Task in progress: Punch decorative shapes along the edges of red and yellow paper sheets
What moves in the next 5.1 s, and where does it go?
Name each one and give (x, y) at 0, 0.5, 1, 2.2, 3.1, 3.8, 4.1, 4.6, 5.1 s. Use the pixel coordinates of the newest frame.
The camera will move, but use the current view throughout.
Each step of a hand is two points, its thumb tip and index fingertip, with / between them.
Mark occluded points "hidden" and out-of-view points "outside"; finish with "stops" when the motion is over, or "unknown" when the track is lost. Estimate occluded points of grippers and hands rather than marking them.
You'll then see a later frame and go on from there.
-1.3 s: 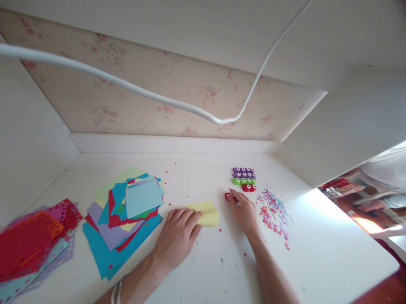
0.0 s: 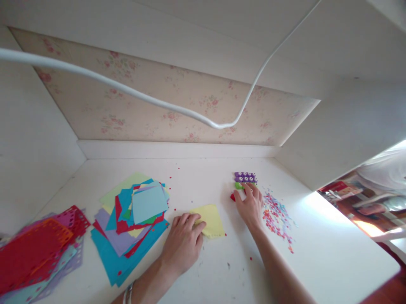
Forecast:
yellow paper sheet: (208, 221) (208, 222) (206, 229) stops
red craft punch: (233, 197) (233, 197) (233, 197) hidden hidden (189, 172) stops
red craft punch: (255, 192) (255, 192) (255, 192) (240, 190) (196, 176) (199, 171) stops
cluster of purple, green and red punches: (245, 180) (242, 182) (245, 182) (233, 180) (192, 165) stops
left hand: (199, 232)/(207, 227) (200, 232)/(206, 228) (194, 238)/(207, 229) (235, 192)/(225, 180) (189, 173)/(187, 168) (194, 172)/(183, 171) (193, 174)/(184, 172) (194, 245)/(189, 262) (193, 248)/(183, 267)
right hand: (237, 190)/(241, 183) (242, 172)/(242, 171) (250, 168)/(248, 167) (242, 168)/(236, 168) (203, 154)/(200, 154) (198, 173)/(201, 173) (198, 173)/(202, 172) (216, 165)/(218, 174) (216, 181)/(214, 177)

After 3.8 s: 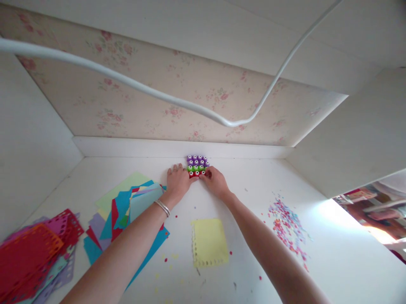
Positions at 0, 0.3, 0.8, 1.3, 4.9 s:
stack of punched red and pastel sheets: (32, 255) (32, 255) (32, 255) (32, 255) (12, 284)
left hand: (198, 175)/(186, 172) (196, 177)/(186, 173) (197, 266)/(191, 286) (195, 267)/(183, 290) outside/(4, 274)
right hand: (202, 175)/(205, 175) (202, 176)/(206, 174) (222, 168)/(224, 177) (222, 187)/(220, 182) (229, 221)/(220, 219)

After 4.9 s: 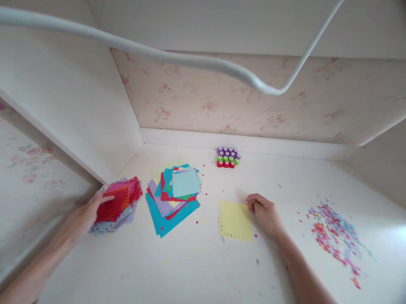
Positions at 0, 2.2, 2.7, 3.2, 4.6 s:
red craft punch: (220, 164) (228, 168) stops
red craft punch: (232, 165) (240, 168) (241, 167) (241, 167) (262, 226)
left hand: (102, 192)/(112, 199) (234, 150)/(231, 147) (232, 170)/(227, 151) (233, 169)/(228, 151) (229, 229)/(229, 215)
right hand: (255, 208)/(247, 204) (242, 146)/(235, 149) (253, 148)/(247, 148) (250, 152)/(245, 148) (261, 212)/(255, 219)

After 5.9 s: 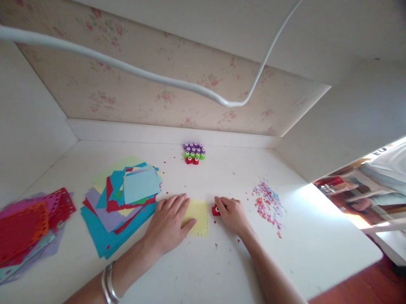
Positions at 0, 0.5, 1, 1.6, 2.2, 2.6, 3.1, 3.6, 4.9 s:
yellow paper sheet: (195, 218) (197, 224) (192, 216) (193, 216) (194, 217) (197, 221) (199, 226) (201, 228) (202, 229)
red craft punch: (216, 210) (216, 211) (214, 206) (213, 205) (213, 204) (211, 207) (209, 210) stops
left hand: (192, 219)/(193, 202) (193, 224)/(197, 207) (190, 216)/(189, 195) (192, 219)/(195, 204) (193, 220)/(196, 203) (192, 223)/(197, 206) (193, 231)/(198, 219) (197, 240)/(201, 225) (197, 237)/(199, 224)
right hand: (216, 198)/(218, 212) (216, 212)/(212, 209) (216, 208)/(211, 203) (215, 208)/(210, 202) (215, 207)/(210, 200) (212, 210)/(208, 204) (214, 188)/(210, 191) (205, 189)/(202, 192) (205, 193)/(199, 184)

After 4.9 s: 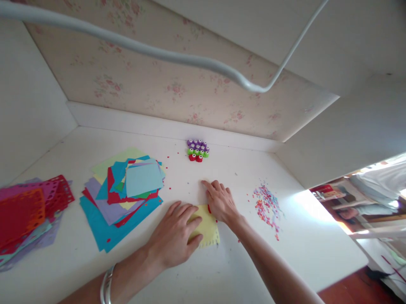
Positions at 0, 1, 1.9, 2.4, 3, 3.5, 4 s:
yellow paper sheet: (204, 226) (204, 226) (191, 244) (194, 245) (193, 217) (194, 212) (192, 209)
red craft punch: (211, 209) (215, 208) (216, 208) (234, 192) (241, 191) (238, 188) (237, 188)
left hand: (201, 235)/(203, 222) (201, 235)/(204, 222) (195, 220)/(200, 218) (196, 225)/(199, 223) (185, 228)/(199, 227) (193, 225)/(200, 219) (192, 223)/(197, 212)
right hand: (209, 191)/(203, 182) (219, 190)/(213, 188) (217, 213)/(213, 206) (236, 196)/(234, 188) (247, 193)/(245, 183) (244, 190)/(240, 184) (244, 189)/(242, 183)

